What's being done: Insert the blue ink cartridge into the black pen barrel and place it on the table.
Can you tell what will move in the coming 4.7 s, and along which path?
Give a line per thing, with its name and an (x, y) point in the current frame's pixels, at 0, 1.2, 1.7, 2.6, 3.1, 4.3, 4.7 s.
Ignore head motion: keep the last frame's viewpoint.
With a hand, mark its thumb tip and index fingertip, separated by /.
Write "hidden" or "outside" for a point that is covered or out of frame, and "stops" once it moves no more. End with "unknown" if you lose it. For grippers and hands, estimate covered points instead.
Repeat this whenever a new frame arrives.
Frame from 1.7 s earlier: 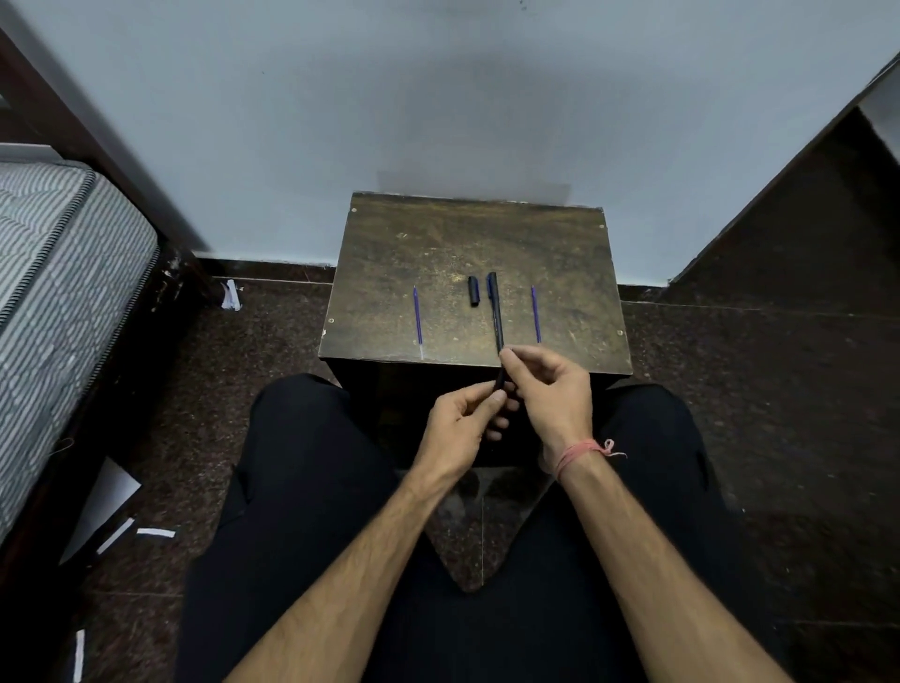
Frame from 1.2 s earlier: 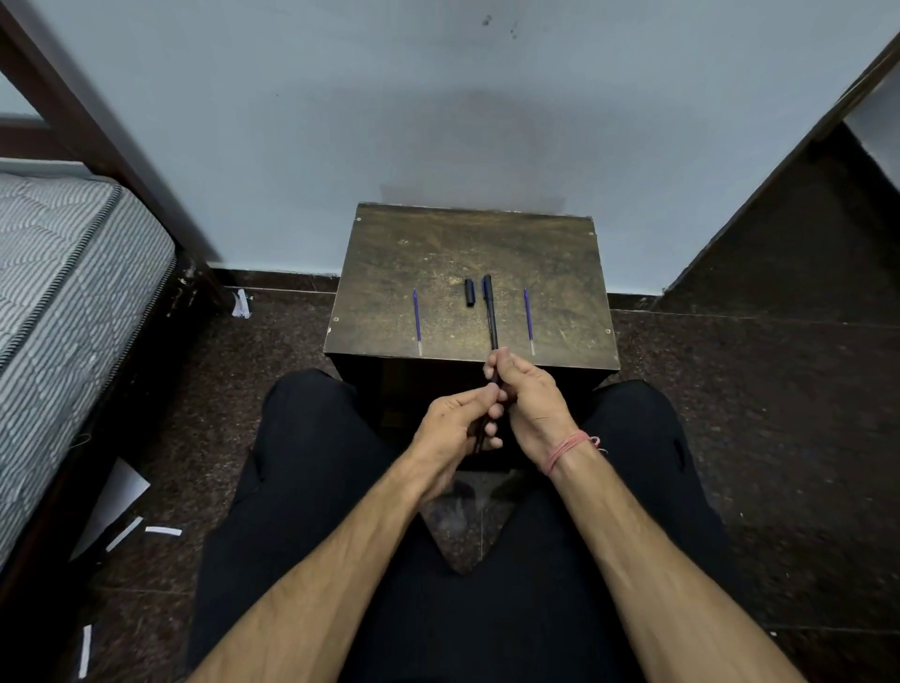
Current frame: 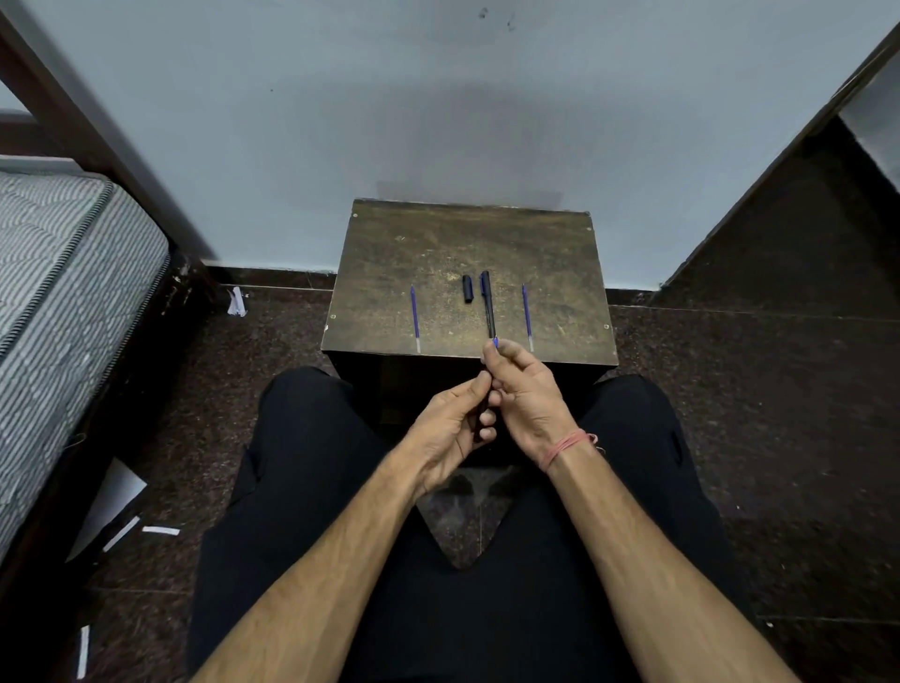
black pen barrel: (484, 400) (476, 400) (479, 402) (464, 399) (459, 401) stops
blue-tipped pen grip section: (495, 355) (485, 353) (488, 355) (522, 340) (482, 310) (471, 322) (471, 322)
left hand: (489, 375)/(504, 384) (482, 379)/(498, 377) (486, 382)/(502, 382) (475, 367)/(466, 412) (470, 367)/(463, 410) (461, 366)/(462, 406) (460, 375)/(465, 405)
right hand: (487, 347)/(481, 346) (487, 352)/(480, 334) (485, 353)/(481, 341) (519, 340)/(527, 332) (473, 309)/(489, 307) (459, 350)/(454, 369) (462, 361)/(455, 362)

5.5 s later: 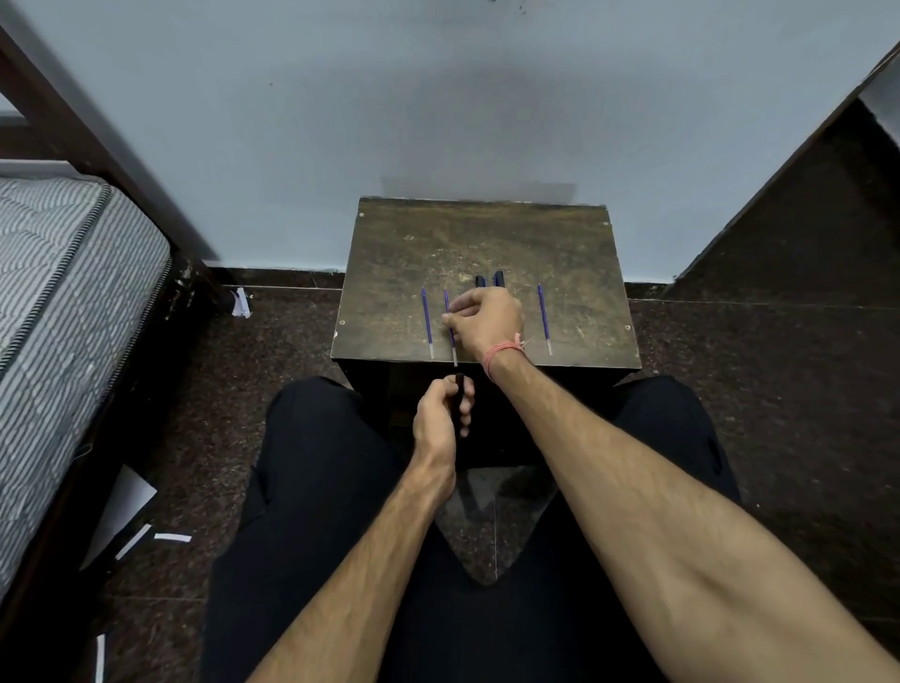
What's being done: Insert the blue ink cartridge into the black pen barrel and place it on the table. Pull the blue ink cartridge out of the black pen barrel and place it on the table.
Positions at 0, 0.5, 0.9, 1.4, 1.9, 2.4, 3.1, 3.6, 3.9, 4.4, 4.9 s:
black pen barrel: (457, 403) (453, 401) (457, 400) (481, 395) (492, 389) (494, 387) (502, 391) (503, 398) (505, 394) (502, 390) (484, 387)
blue ink cartridge: (544, 318) (544, 318) (544, 318) (545, 314) (551, 322) (555, 344) (554, 344) (517, 352) (517, 366) (505, 362) (485, 358)
left hand: (454, 386)/(474, 398) (450, 386)/(469, 394) (455, 384)/(476, 391) (479, 380)/(500, 372) (502, 384)/(498, 366) (505, 389)/(500, 370) (500, 403)/(500, 379) (506, 406)/(506, 383) (505, 407)/(510, 387) (502, 397)/(511, 379) (490, 391)/(485, 373)
right hand: (444, 320)/(449, 314) (428, 312)/(433, 307) (429, 309)/(435, 308) (554, 345)/(548, 325) (554, 370)/(554, 347) (593, 370)/(575, 369) (536, 359)/(536, 348) (513, 382)/(513, 370) (521, 363)/(521, 353) (516, 364)/(514, 361) (504, 338)/(493, 326)

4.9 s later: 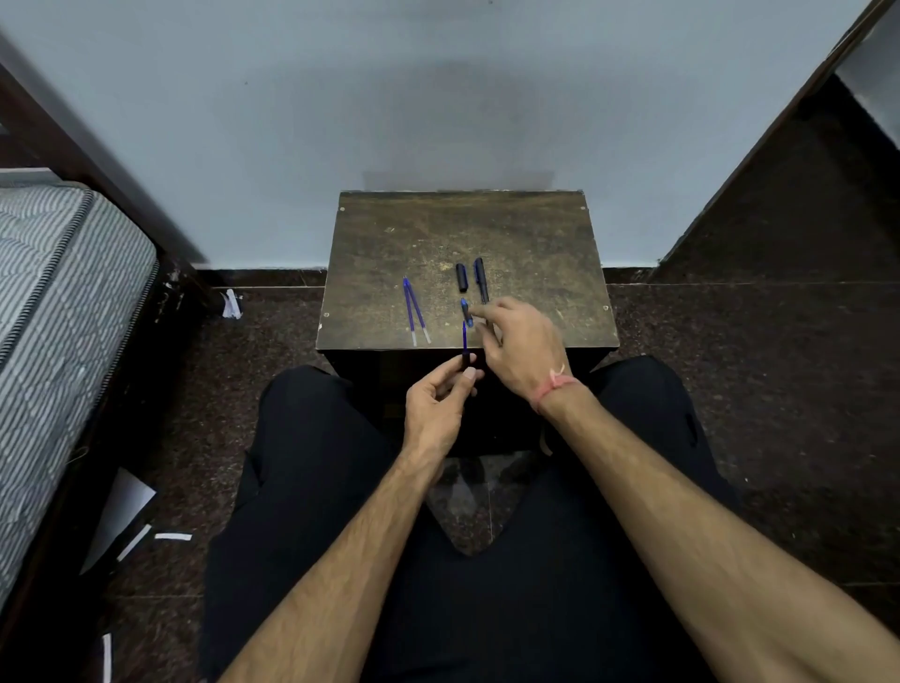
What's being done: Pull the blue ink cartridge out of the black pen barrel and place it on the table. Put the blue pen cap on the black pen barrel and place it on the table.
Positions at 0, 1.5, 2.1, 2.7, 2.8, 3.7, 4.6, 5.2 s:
black pen barrel: (465, 370) (474, 386) (479, 385) (480, 380) (481, 381) (482, 380) (488, 391) (484, 383)
blue-tipped pen grip section: (467, 311) (514, 322) (506, 329) (488, 350) (489, 351) (486, 347) (496, 346) (489, 341)
blue ink cartridge: (465, 342) (484, 362) (490, 361) hidden hidden hidden hidden hidden
left hand: (471, 373)/(466, 357) (480, 391)/(479, 376) (482, 392)/(481, 374) (481, 387)/(483, 368) (483, 388)/(483, 370) (484, 381)/(489, 364) (490, 379)/(499, 369) (485, 373)/(502, 370)
right hand: (482, 321)/(472, 310) (513, 332)/(506, 313) (507, 338)/(499, 320) (481, 358)/(486, 348) (480, 360)/(488, 351) (481, 364)/(487, 352) (483, 354)/(486, 353) (500, 330)/(479, 333)

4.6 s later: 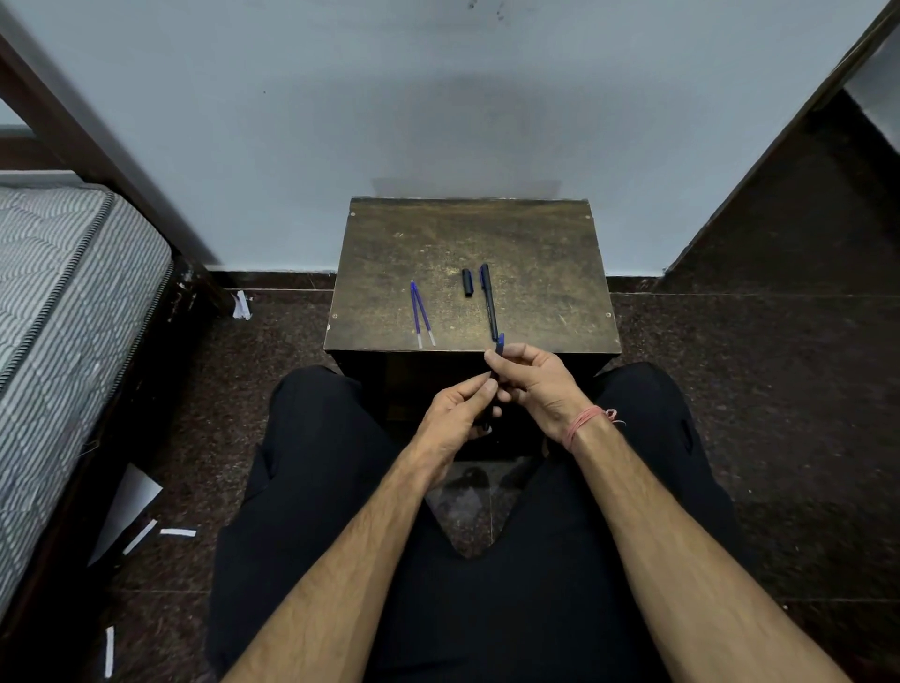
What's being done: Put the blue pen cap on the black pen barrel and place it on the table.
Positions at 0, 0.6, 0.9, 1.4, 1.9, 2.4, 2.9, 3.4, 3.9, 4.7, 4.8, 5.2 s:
black pen barrel: (491, 393) (488, 385) (493, 388) (495, 385) (492, 378) (496, 384) (494, 383) (462, 368) (452, 364) (492, 383) stops
blue-tipped pen grip section: (499, 349) (493, 344) (505, 348) (497, 343) (503, 337) (500, 346) (495, 344) (452, 331) (453, 330) (505, 356) stops
dark blue pen cap: (467, 282) (467, 282) (467, 282) (467, 282) (467, 282) (467, 282) (467, 282) (467, 282) (460, 285) (529, 321) (527, 324) (524, 328)
left hand: (493, 381)/(503, 372) (489, 375)/(505, 372) (496, 378)/(510, 381) (496, 372)/(511, 368) (490, 372)/(511, 372) (497, 379)/(513, 379) (498, 376)/(510, 376) (466, 361)/(473, 350) (455, 364)/(459, 353) (491, 384)/(509, 383) stops
right hand: (486, 356)/(490, 355) (504, 334)/(484, 336) (495, 350)/(499, 349) (499, 343)/(487, 345) (505, 334)/(478, 325) (499, 340)/(484, 341) (495, 337)/(480, 343) (492, 309)/(477, 295) (465, 299)/(467, 298) (524, 330)/(526, 303) (523, 333)/(523, 306) (520, 336)/(517, 310)

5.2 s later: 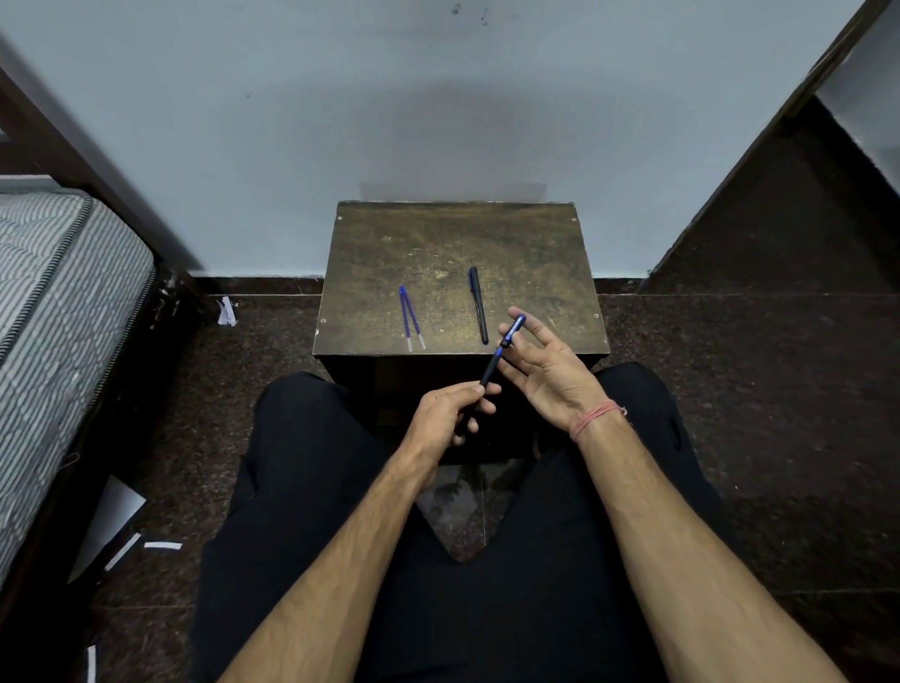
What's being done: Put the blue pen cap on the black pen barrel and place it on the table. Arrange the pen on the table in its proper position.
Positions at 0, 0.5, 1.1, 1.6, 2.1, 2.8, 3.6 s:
black pen barrel: (481, 386) (477, 383) (475, 381) (457, 343) (462, 312) (495, 306) (498, 305)
dark blue pen cap: (513, 330) (485, 342) (479, 339) (476, 305) (471, 285) (497, 285) (497, 282)
capped black pen: (478, 304) (478, 304) (478, 304) (478, 304) (503, 291) (514, 293) (515, 288)
left hand: (478, 387)/(497, 387) (478, 378)/(494, 378) (479, 377)/(488, 371) (454, 362)/(444, 355) (466, 323)/(452, 314) (495, 335)/(488, 325) (420, 313)/(415, 303)
right hand: (510, 338)/(506, 313) (486, 353)/(478, 325) (482, 355)/(485, 319) (493, 324)/(482, 315) (506, 320)/(503, 320) (489, 320)/(506, 308) (496, 320)/(507, 304)

